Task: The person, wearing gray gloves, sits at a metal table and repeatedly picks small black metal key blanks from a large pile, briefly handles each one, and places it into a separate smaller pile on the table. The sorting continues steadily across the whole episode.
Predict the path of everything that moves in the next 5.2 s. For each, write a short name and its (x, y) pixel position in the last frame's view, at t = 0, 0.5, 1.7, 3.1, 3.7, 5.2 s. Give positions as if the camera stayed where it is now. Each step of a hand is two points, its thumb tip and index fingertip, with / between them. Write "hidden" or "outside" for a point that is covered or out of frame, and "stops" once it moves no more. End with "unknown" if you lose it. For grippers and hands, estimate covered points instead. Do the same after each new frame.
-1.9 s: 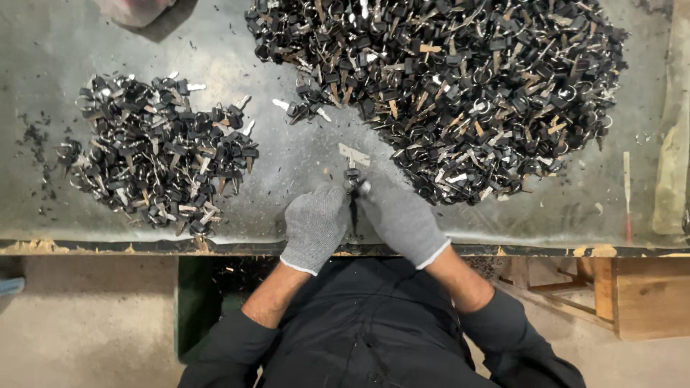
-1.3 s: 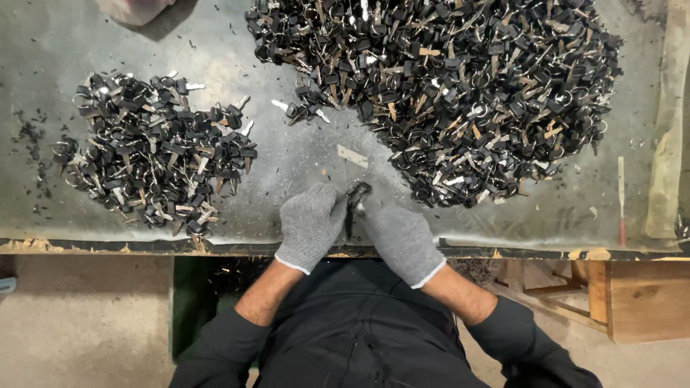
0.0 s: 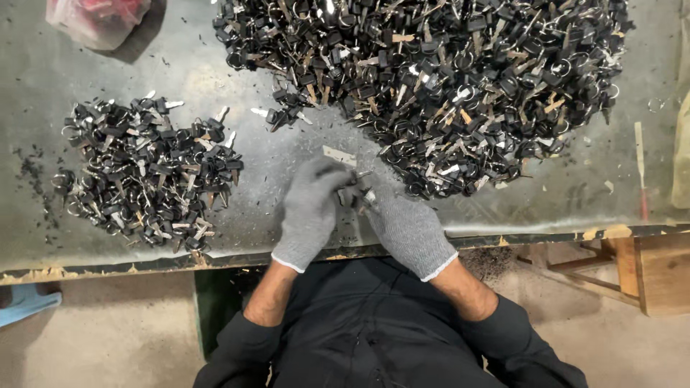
small metal trimming blade: (370, 197) (377, 183) (358, 184) (358, 196) (359, 187) (356, 188)
black-headed keys on a ring: (355, 188) (350, 174) (350, 172) (350, 189) (346, 186) hidden
black-headed keys on a ring: (274, 117) (274, 117) (274, 117) (274, 117) (274, 117) (349, 171)
left hand: (333, 187)/(344, 173) (343, 194)/(337, 173) (341, 200)/(342, 186) (337, 204)/(330, 203) (335, 200)/(328, 205) (339, 195)/(339, 183)
right hand: (369, 214)/(383, 195) (371, 198)/(385, 187) (355, 205)/(362, 178) (370, 205)/(374, 193) (360, 203)/(369, 180) (369, 206)/(372, 185)

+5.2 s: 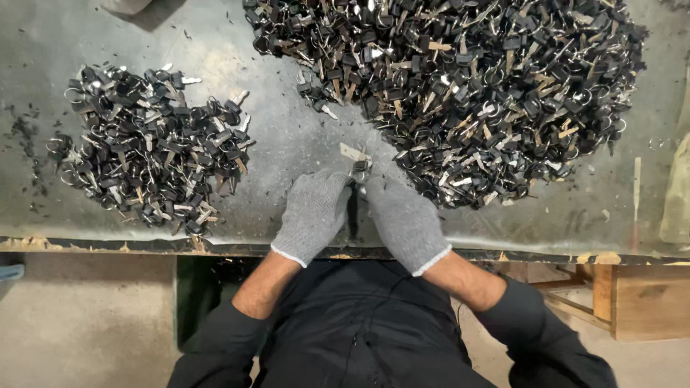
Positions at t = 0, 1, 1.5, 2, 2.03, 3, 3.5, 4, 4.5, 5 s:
black-headed keys on a ring: (359, 171) (358, 181) (357, 182) (359, 180) (358, 179) (358, 173) (349, 171) (360, 168) (346, 180) (357, 175)
right hand: (372, 208)/(377, 188) (364, 194)/(376, 189) (369, 197)/(379, 191) (373, 194)/(381, 180) (371, 195)/(380, 183) (368, 197)/(381, 190) (363, 193)/(378, 184) (361, 198)/(365, 181) (371, 209)/(377, 193) (362, 202)/(379, 186)

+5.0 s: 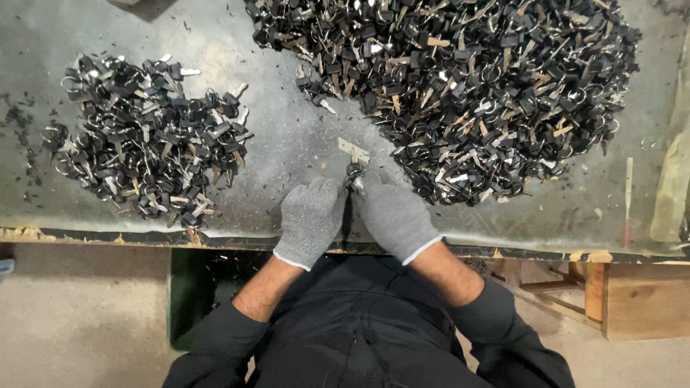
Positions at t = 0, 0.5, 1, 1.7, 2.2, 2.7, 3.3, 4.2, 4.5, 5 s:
small metal trimming blade: (358, 184) (347, 215) (364, 193) (358, 182) (352, 185) (360, 193) (368, 192) (381, 182) (360, 183) (357, 185)
black-headed keys on a ring: (354, 171) (349, 189) (348, 172) (359, 169) (350, 162) (355, 182) (360, 182) (350, 172) (347, 180) (303, 163)
left hand: (341, 194)/(337, 191) (345, 181)/(359, 160) (344, 188)/(340, 175) (342, 190)/(344, 174) (336, 189)/(349, 166) (340, 193)/(336, 189) (347, 193)/(342, 189) (342, 195)/(337, 193) (339, 193)/(335, 193) (302, 112)/(289, 113)
right hand: (359, 198)/(375, 183) (345, 233)/(361, 214) (367, 204)/(375, 186) (364, 188)/(375, 180) (358, 199)/(368, 190) (364, 209)/(376, 194) (368, 209)/(380, 198) (370, 198)/(387, 188) (355, 199)/(370, 187) (354, 199)/(367, 178)

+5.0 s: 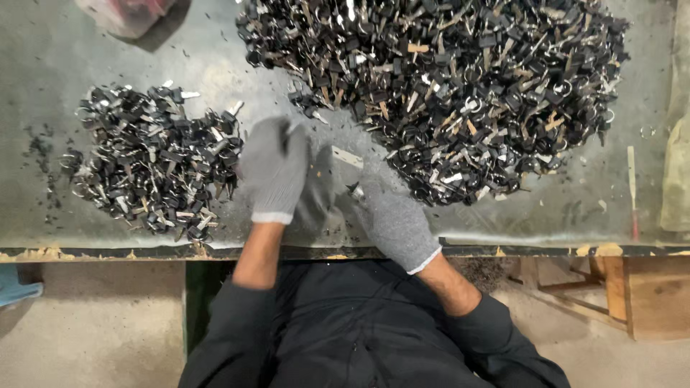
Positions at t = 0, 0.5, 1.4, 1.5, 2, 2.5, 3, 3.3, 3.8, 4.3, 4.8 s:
small metal trimming blade: (357, 192) (361, 200) (355, 197) (351, 192) (353, 185) (356, 186) (359, 191) (363, 184) (355, 201) (358, 187) (366, 179)
black-headed keys on a ring: (300, 174) (253, 159) stops
black-headed keys on a ring: (309, 109) (347, 188) (349, 184) (348, 181) (350, 176) (351, 177) (343, 175) (353, 174) (348, 175) (350, 169) (353, 164)
left hand: (299, 125)/(287, 127) (340, 198)/(323, 171) (337, 203)/(337, 188) (336, 200)/(336, 188) (341, 194)/(340, 185) (343, 191)/(343, 179) (340, 198)/(344, 186) (342, 202)/(341, 188) (337, 204)/(342, 182) (337, 199)/(335, 175) (342, 177)/(346, 162)
right hand: (355, 206)/(367, 184) (359, 217)/(366, 195) (355, 209)/(370, 198) (365, 202)/(371, 194) (369, 203)/(374, 193) (364, 201)/(373, 187) (361, 199)/(370, 183) (351, 203)/(361, 187) (370, 212)/(372, 201) (356, 200)/(360, 191) (362, 194)/(377, 178)

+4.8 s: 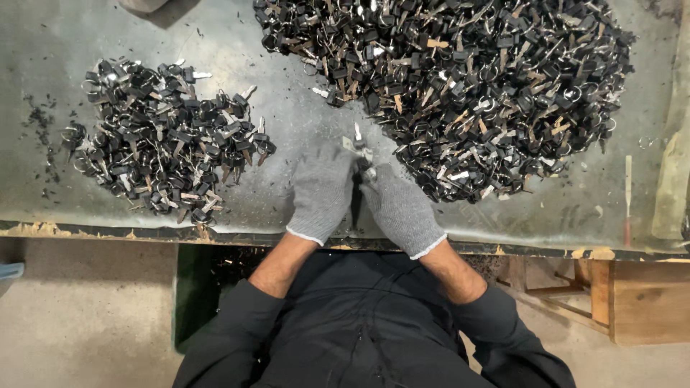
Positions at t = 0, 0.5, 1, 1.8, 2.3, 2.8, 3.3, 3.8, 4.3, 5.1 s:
small metal trimming blade: (370, 174) (368, 196) (359, 195) (359, 187) (357, 213) (361, 182) (360, 181) (359, 180) (363, 190) (368, 182)
black-headed keys on a ring: (360, 156) (361, 185) (358, 184) (364, 174) (364, 186) (360, 165) (356, 171) (360, 161) (351, 175) (254, 167)
left hand: (347, 169)/(352, 154) (347, 189)/(345, 182) (342, 200)/(349, 175) (340, 201)/(346, 181) (350, 191)/(364, 165) (346, 190)/(347, 178) (344, 191)/(350, 172) (342, 192)/(349, 162) (352, 199)/(347, 193) (333, 102)/(330, 77)
right hand: (365, 188)/(380, 173) (372, 210)/(376, 169) (357, 209)/(367, 198) (369, 196)/(375, 188) (362, 227)/(371, 212) (362, 196)/(372, 174) (365, 190)/(376, 169) (355, 197)/(364, 183) (370, 195)/(378, 175) (364, 194)/(375, 182)

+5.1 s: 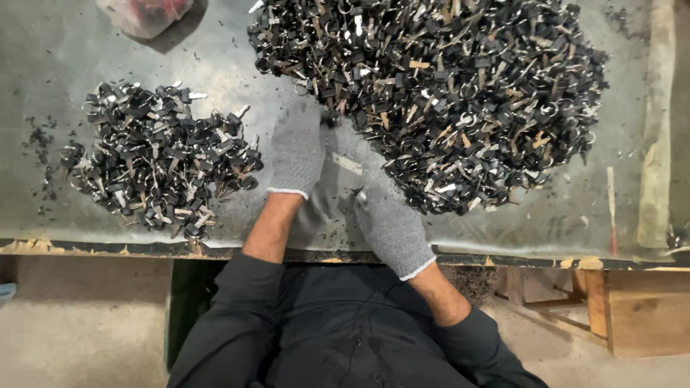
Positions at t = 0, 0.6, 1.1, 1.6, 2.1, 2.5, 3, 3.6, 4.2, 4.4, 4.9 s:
small metal trimming blade: (360, 196) (361, 210) (365, 211) (356, 197) (357, 191) (355, 209) (356, 193) (362, 198) (349, 202) (365, 192) (351, 211)
black-headed keys on a ring: (328, 116) (350, 185) (360, 190) (347, 181) (347, 178) (356, 187) stops
left hand: (325, 119)/(321, 97) (341, 200)/(341, 190) (342, 206)/(342, 195) (338, 204)/(343, 192) (342, 203)/(346, 182) (343, 201)/(335, 161) (336, 205)/(340, 193) (339, 206)/(345, 188) (336, 209)/(348, 185) (339, 207)/(338, 193) (340, 217)/(333, 220)
right hand: (356, 208)/(367, 196) (359, 223)/(370, 210) (361, 225)/(374, 209) (364, 207)/(371, 196) (372, 200)/(381, 200) (357, 218)/(369, 206) (366, 210)/(372, 186) (360, 206)/(369, 185) (356, 215)/(367, 205) (357, 206)/(361, 196) (362, 219)/(372, 203)

